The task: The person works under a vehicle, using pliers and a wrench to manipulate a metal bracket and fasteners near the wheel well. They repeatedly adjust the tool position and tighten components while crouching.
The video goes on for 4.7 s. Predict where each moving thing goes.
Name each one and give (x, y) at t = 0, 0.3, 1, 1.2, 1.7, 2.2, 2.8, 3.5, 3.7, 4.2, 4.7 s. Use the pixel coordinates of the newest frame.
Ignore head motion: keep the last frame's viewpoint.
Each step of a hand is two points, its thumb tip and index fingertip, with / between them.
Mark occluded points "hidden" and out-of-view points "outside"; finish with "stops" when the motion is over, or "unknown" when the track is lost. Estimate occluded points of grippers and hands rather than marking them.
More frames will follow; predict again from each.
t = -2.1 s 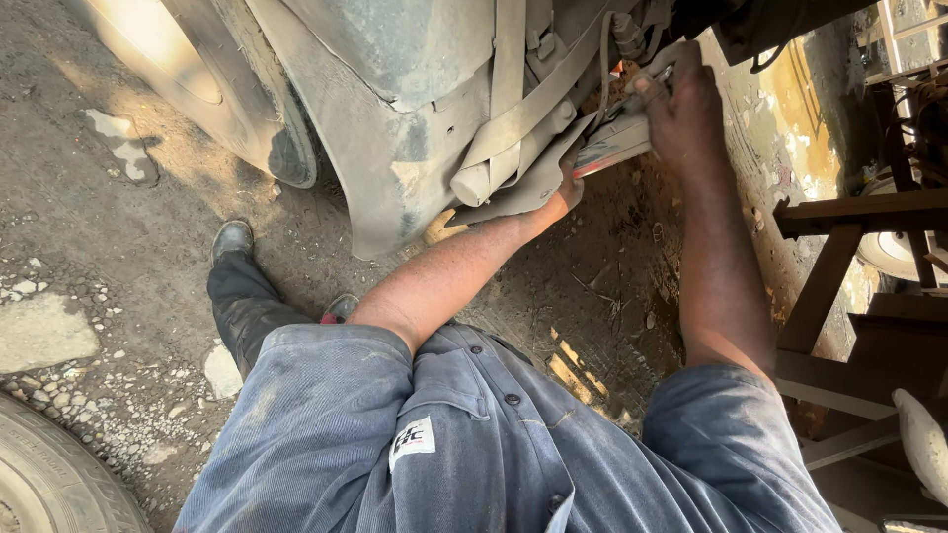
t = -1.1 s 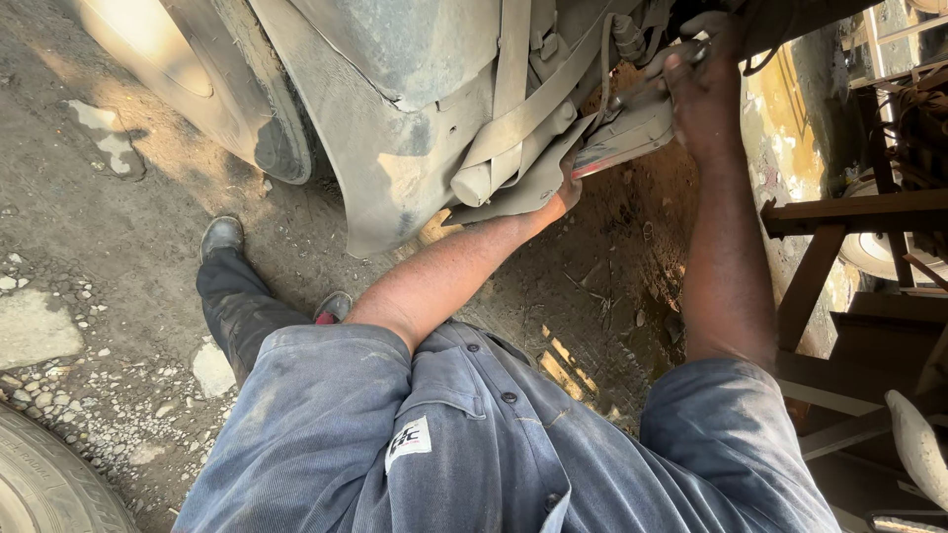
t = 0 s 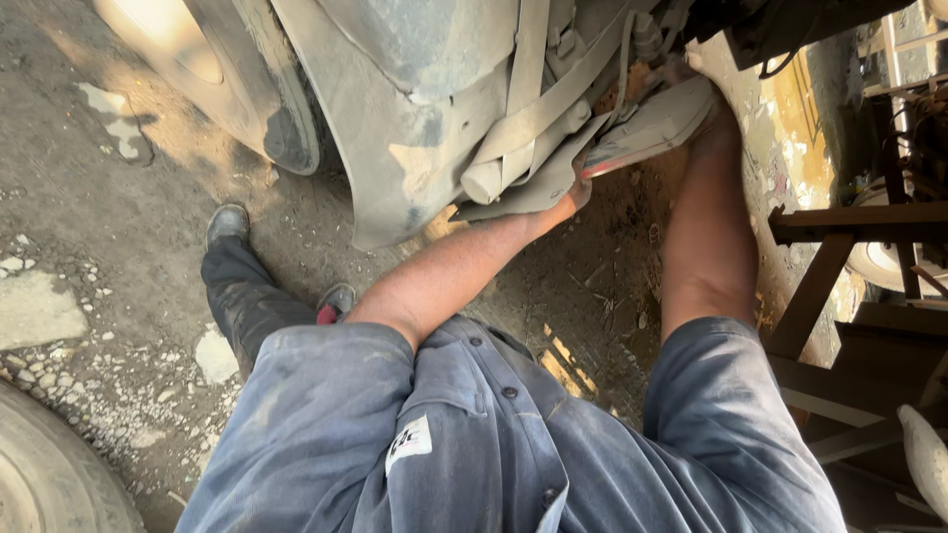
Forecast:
metal socket wrench: (718, 63) (720, 66) (633, 98) (687, 66) (696, 73) (704, 81) (708, 82) (713, 83) (673, 98) (710, 91) (742, 85)
right hand: (667, 70)/(667, 57) (763, 50)/(771, 37) (628, 116)/(644, 87) (670, 87)/(671, 81) (653, 76)/(652, 71) (712, 78)/(723, 66) (670, 61)/(675, 55) (738, 73)/(738, 61) (672, 97)/(682, 84) (626, 78)/(631, 71) (763, 82)/(805, 66)

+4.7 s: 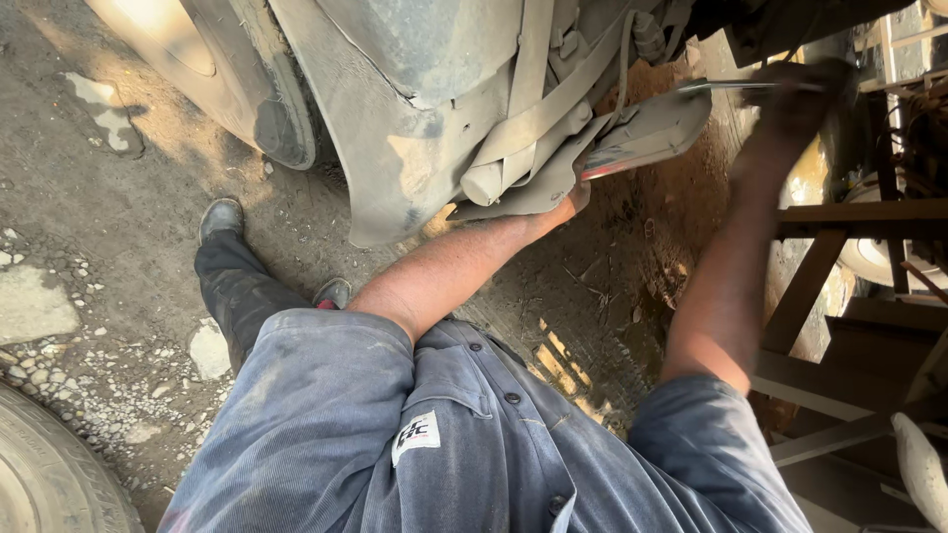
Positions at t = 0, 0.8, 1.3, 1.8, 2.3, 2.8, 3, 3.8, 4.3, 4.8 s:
metal socket wrench: (741, 86) (687, 84) (681, 81) (674, 78) (666, 75) (658, 82) (656, 85) (762, 56) (633, 107) (680, 91)
right hand: (761, 84)/(802, 68) (707, 66)/(705, 70) (642, 72)/(634, 72) (801, 102)/(786, 83) (648, 90)/(665, 73) (638, 102)/(655, 82) (655, 106)/(669, 84) (806, 54)/(818, 40) (637, 107)/(653, 91) (626, 88)/(626, 87)

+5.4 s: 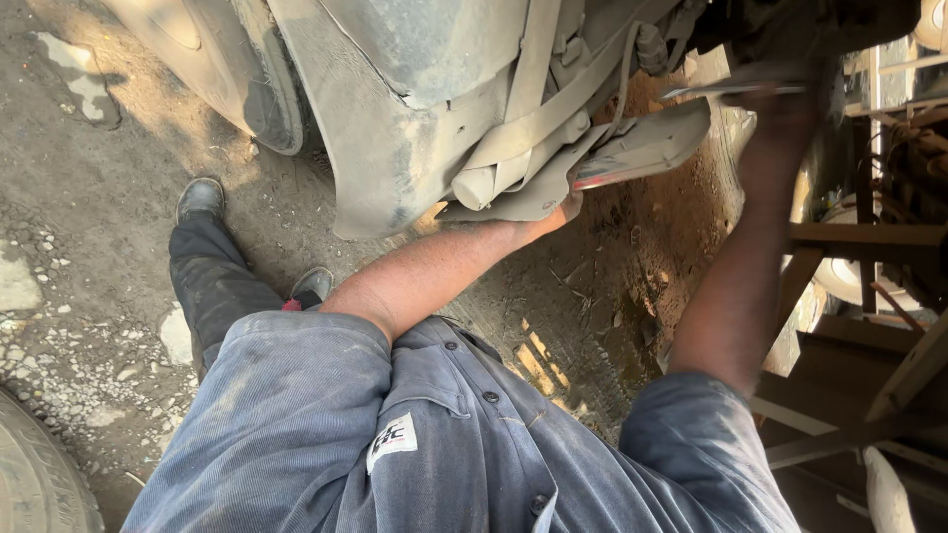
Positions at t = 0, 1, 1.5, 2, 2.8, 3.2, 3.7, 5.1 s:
metal socket wrench: (733, 90) (695, 90) (730, 84) (761, 80) (665, 104) (667, 94) hidden (592, 160)
dusty tail light assembly: (644, 145) (644, 145) (644, 145) (644, 145) (644, 145) (644, 145) (644, 145) (673, 157)
left hand: (551, 142)/(575, 127) (556, 142)/(579, 127) (552, 139)/(575, 123) (556, 141)/(580, 126) (556, 143)/(581, 129) (556, 142)/(580, 128) (557, 139)/(582, 124) (609, 81)/(628, 79)
right hand: (757, 87)/(754, 78) (690, 74)/(695, 71) (612, 100)/(612, 97) (777, 77)/(815, 65) (657, 104)/(654, 97) (653, 104)/(658, 94) (609, 85)/(610, 72) (580, 150)/(618, 172)

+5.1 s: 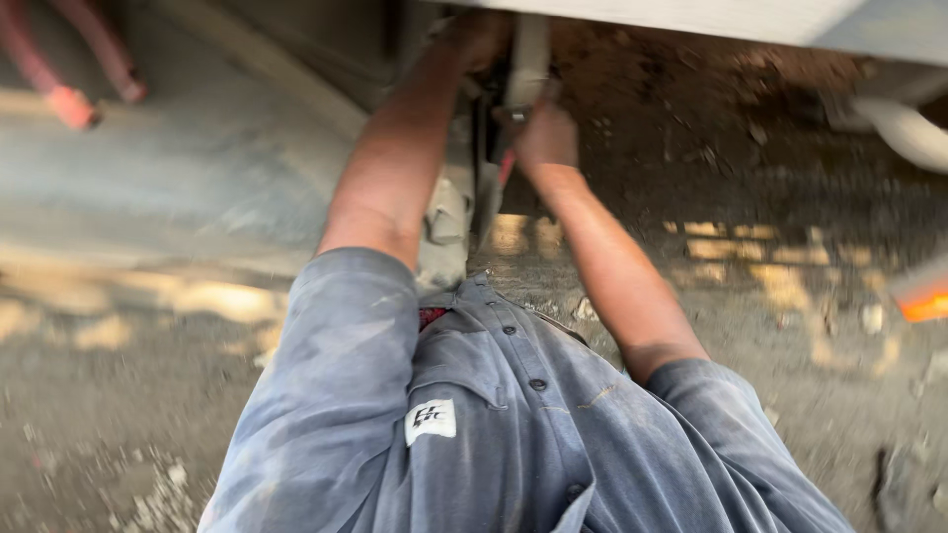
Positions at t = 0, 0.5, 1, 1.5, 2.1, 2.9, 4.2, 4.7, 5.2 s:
metal socket wrench: (517, 116) (499, 104) (487, 109) (512, 116) (523, 114) (524, 111) (502, 114) (484, 114) (468, 103)
dusty tail light assembly: (521, 81) (548, 52) (542, 69) (531, 90) (524, 87) (511, 97) (490, 98) (471, 105) (445, 91)
left hand: (482, 56)/(492, 37) (454, 59)/(465, 42) (461, 65)/(474, 47) (478, 70)/(493, 49) (482, 68)/outside unknown
right hand: (502, 121)/(543, 99) (480, 108)/(529, 65) (487, 106)/(527, 69) (495, 106)/(550, 70) (505, 112)/(545, 86) (499, 103)/(535, 84) (476, 111)/(510, 85) (455, 114)/(489, 89) (441, 112)/(473, 87)

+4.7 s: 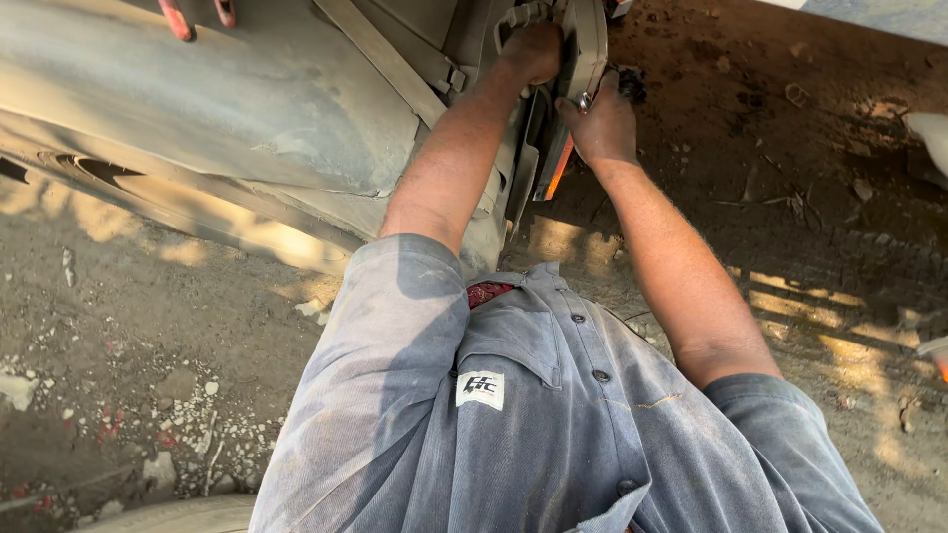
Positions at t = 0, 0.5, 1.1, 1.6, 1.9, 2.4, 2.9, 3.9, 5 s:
metal socket wrench: (582, 102) (567, 90) (562, 99) (556, 104) (554, 105) (558, 100) stops
dusty tail light assembly: (578, 81) (558, 64) (550, 76) (544, 83) (542, 83) (545, 79) (543, 79) (551, 66) (547, 70)
left hand: (539, 63)/(545, 53) (524, 61)/(531, 54) (517, 66)/(525, 57) (510, 66)/(519, 58) (503, 64)/(513, 55) (510, 65)/(520, 55) (509, 61)/(521, 52) (520, 49)/(534, 27) (523, 56)/(529, 38)
right hand: (552, 97)/(594, 77) (537, 95)/(575, 73) (533, 100)/(566, 77) (528, 106)/(561, 85) (524, 105)/(559, 84) (528, 102)/(562, 80) (528, 105)/(562, 83) (536, 97)/(565, 76) (531, 100)/(559, 75)

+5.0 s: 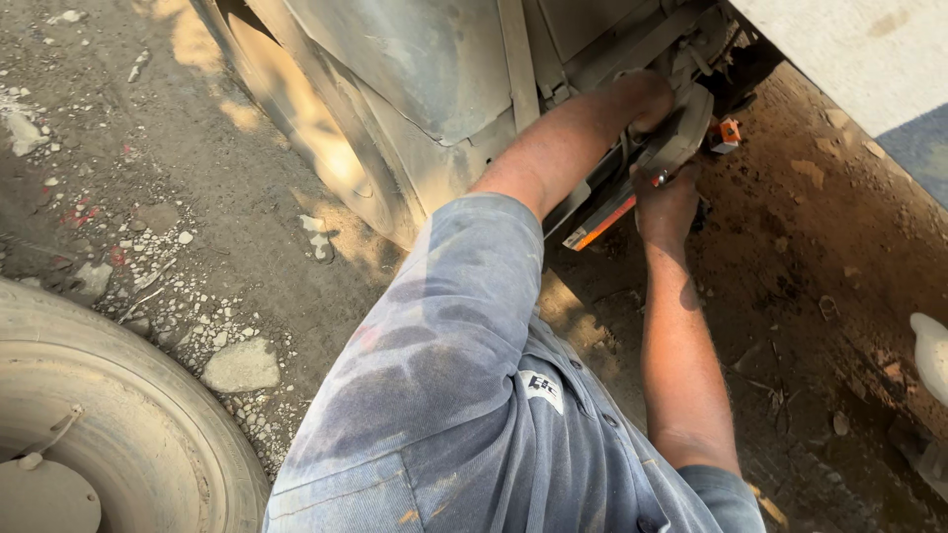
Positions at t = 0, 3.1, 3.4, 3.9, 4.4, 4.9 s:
dusty tail light assembly: (664, 152) (685, 154) (685, 154) (697, 184) (697, 164) (700, 184)
left hand: (647, 130)/(661, 119) (216, 38)/(221, 35) (281, 36)/(324, 43) (454, 204)/(469, 198) (439, 229)/(443, 216) (414, 219)/(425, 196)

